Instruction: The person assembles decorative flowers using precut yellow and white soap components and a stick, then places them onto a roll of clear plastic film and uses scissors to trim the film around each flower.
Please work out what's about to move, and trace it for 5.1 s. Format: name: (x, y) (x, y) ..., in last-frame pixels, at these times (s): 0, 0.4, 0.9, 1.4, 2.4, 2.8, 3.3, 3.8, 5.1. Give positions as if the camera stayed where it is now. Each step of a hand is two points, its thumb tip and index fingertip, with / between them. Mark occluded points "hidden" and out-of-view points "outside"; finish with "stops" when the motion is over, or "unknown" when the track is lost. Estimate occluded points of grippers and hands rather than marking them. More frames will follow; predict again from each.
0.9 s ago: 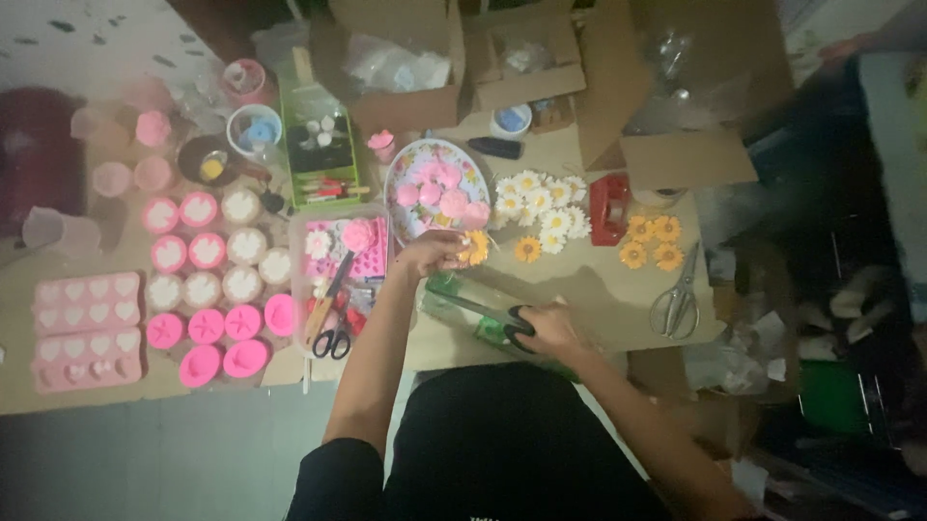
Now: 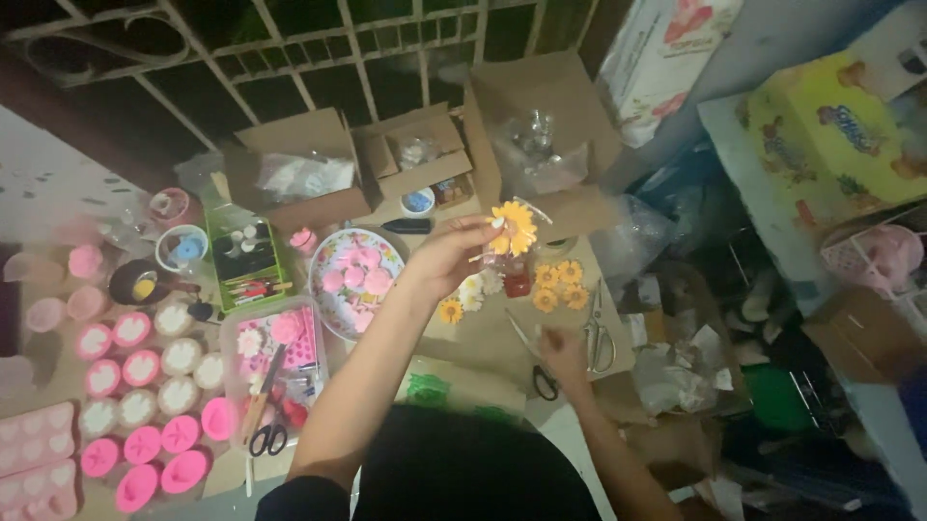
yellow soap flower in clear film: (511, 229) (529, 253) (555, 290) (562, 322) (528, 336) (516, 276) (518, 284) (523, 288) (550, 307)
left hand: (495, 226)/(502, 223) (511, 245)/(522, 241) (537, 279)/(549, 277) (555, 308)/(557, 290) (520, 304)/(540, 318) (508, 273)/(515, 261) (512, 281)/(514, 265) (516, 288)/(522, 271) (551, 316)/(555, 267)
right hand: (542, 339)/(546, 332) (546, 281)/(540, 286) (562, 289)/(554, 274) (555, 316)/(564, 284) (562, 324)/(546, 306) (568, 293)/(568, 276) (551, 290)/(552, 288) (558, 277)/(563, 272) (567, 317)/(569, 301)

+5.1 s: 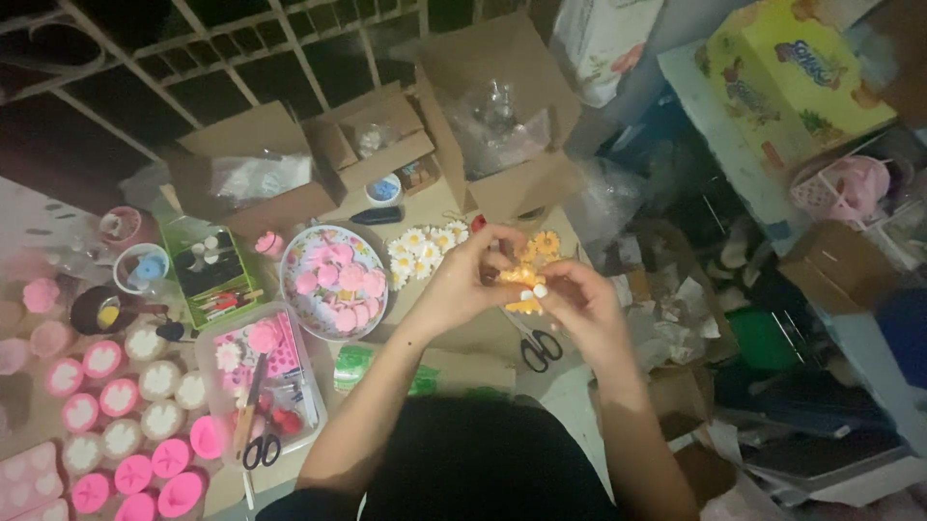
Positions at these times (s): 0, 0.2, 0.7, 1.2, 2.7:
yellow soap flower in clear film: (523, 287) (537, 272) (531, 282) (537, 290) (518, 325)
left hand: (523, 296)/(523, 245) (535, 305)/(522, 235) (533, 295)/(514, 240) (529, 304)/(528, 248) (516, 328)/(507, 312)
right hand: (541, 294)/(542, 277) (552, 286)/(546, 270) (541, 291)/(562, 263) (571, 255)/(575, 252) (512, 338)/(528, 306)

